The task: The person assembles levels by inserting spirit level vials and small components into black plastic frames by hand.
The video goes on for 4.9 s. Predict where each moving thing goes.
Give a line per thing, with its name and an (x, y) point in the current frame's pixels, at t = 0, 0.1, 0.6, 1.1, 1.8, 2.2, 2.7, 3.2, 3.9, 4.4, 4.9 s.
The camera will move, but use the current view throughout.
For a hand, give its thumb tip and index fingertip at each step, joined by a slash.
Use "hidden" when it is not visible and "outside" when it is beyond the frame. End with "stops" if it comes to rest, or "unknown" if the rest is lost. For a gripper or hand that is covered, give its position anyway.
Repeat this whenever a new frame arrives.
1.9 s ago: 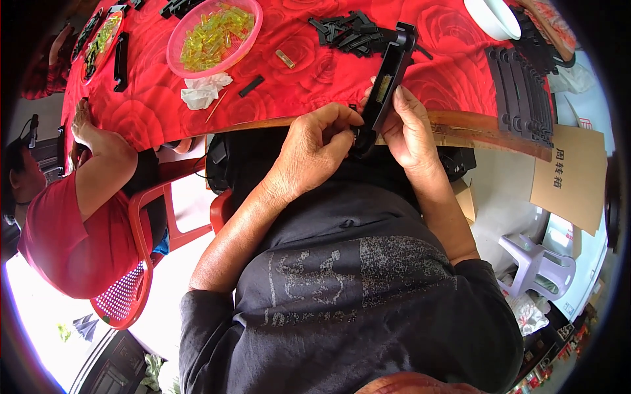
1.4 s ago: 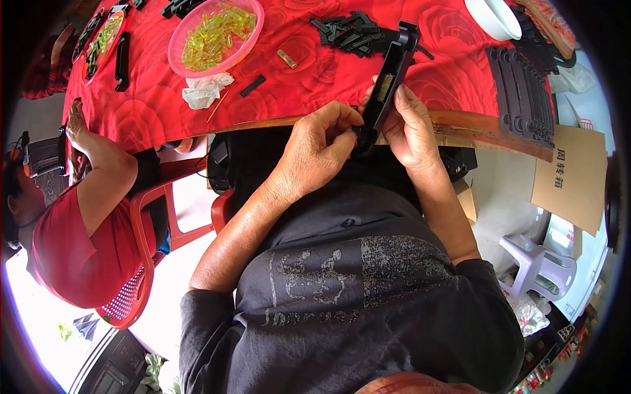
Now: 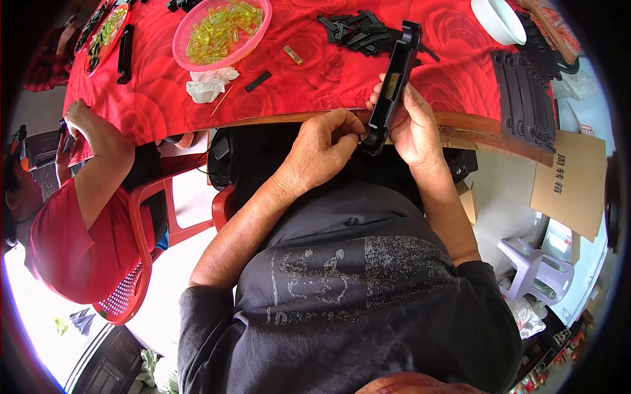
black plastic level frame with vial: (391, 88) (390, 87) (391, 87) (390, 87) (389, 89) (389, 88) (388, 90) (382, 93) (380, 94) stops
small black plastic strip: hidden hidden hidden hidden (359, 103) (366, 94) (368, 85) (372, 89) (371, 91) (363, 84) hidden
left hand: (351, 141)/(357, 135) (350, 142)/(357, 136) (351, 143)/(359, 136) (351, 139)/(359, 134) (360, 115)/(360, 96) (363, 111)/(360, 94) (365, 109)/(373, 99) (370, 108)/(372, 77) (374, 124)/(384, 104) (370, 112)/(378, 89) (361, 86)/(365, 71)
right hand: (409, 86)/(382, 76) (409, 86)/(381, 75) (409, 86)/(382, 75) (408, 87)/(381, 75) (409, 85)/(381, 82) (407, 85)/(383, 83) (405, 85)/(381, 79) (400, 89)/(380, 88) (395, 91)/(377, 93) stops

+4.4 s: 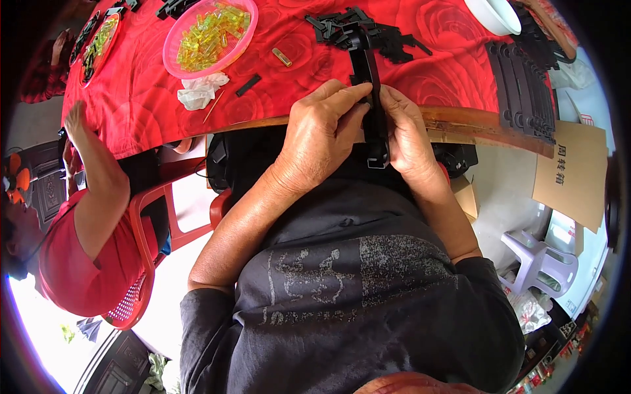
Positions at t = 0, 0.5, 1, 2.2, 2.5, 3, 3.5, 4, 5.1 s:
left hand: (362, 111)/(369, 87) (351, 84)/(355, 69) (357, 81)/(361, 71) (359, 113)/(366, 102) (355, 102)/(363, 82) (358, 114)/(366, 72) (361, 111)/(369, 73) (349, 87)/(355, 75) (361, 118)/(363, 95)

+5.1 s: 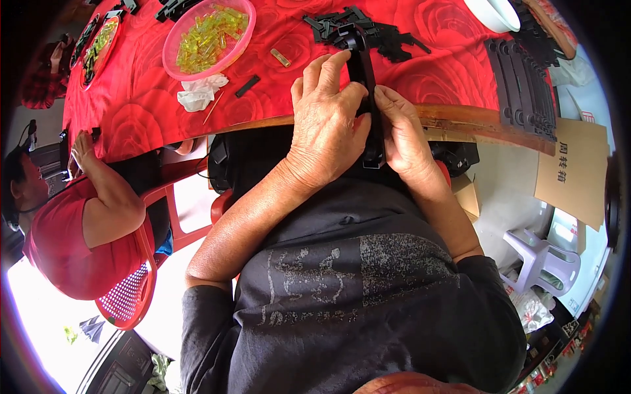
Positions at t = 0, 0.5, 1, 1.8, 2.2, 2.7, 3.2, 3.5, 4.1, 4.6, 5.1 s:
black plastic level frame with vial: (368, 96) (368, 95) (365, 96) (357, 97) (355, 99) (354, 99) (352, 98) (352, 97) stops
left hand: (360, 118)/(361, 95) (360, 118)/(361, 103) (350, 91)/(342, 84) (342, 91)/(336, 86) (347, 96)/(336, 94) (347, 97)/(335, 95) (348, 97)/(336, 89) (350, 101)/(339, 92) (344, 99)/(342, 87) (347, 101)/(345, 89) (347, 94)/(344, 83)
right hand: (379, 89)/(364, 88) (380, 88)/(364, 89) (379, 89)/(360, 92) (370, 117)/(360, 89) (370, 119)/(358, 93) (368, 119)/(357, 91) (365, 115)/(355, 92) (365, 114)/(355, 93) (360, 113)/(353, 95) (361, 114)/(356, 96) (363, 106)/(354, 81)

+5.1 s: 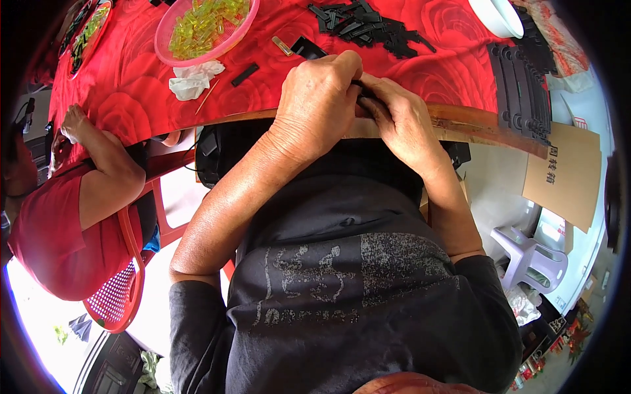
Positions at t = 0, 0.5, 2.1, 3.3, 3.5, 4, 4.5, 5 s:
left hand: (351, 88)/(349, 77) (351, 86)/(349, 76) (351, 82)/(350, 71) (354, 87)/(352, 78) (352, 85)/(354, 75) (351, 82)/(354, 63) (353, 81)/(356, 67) (342, 74)/(344, 61)
right hand: (366, 100)/(359, 75) (366, 96)/(363, 77) (365, 99)/(362, 89) (363, 98)/(360, 89) (363, 98)/(360, 90) (362, 99)/(361, 92) (362, 98)/(364, 96) (366, 102)/(362, 91)

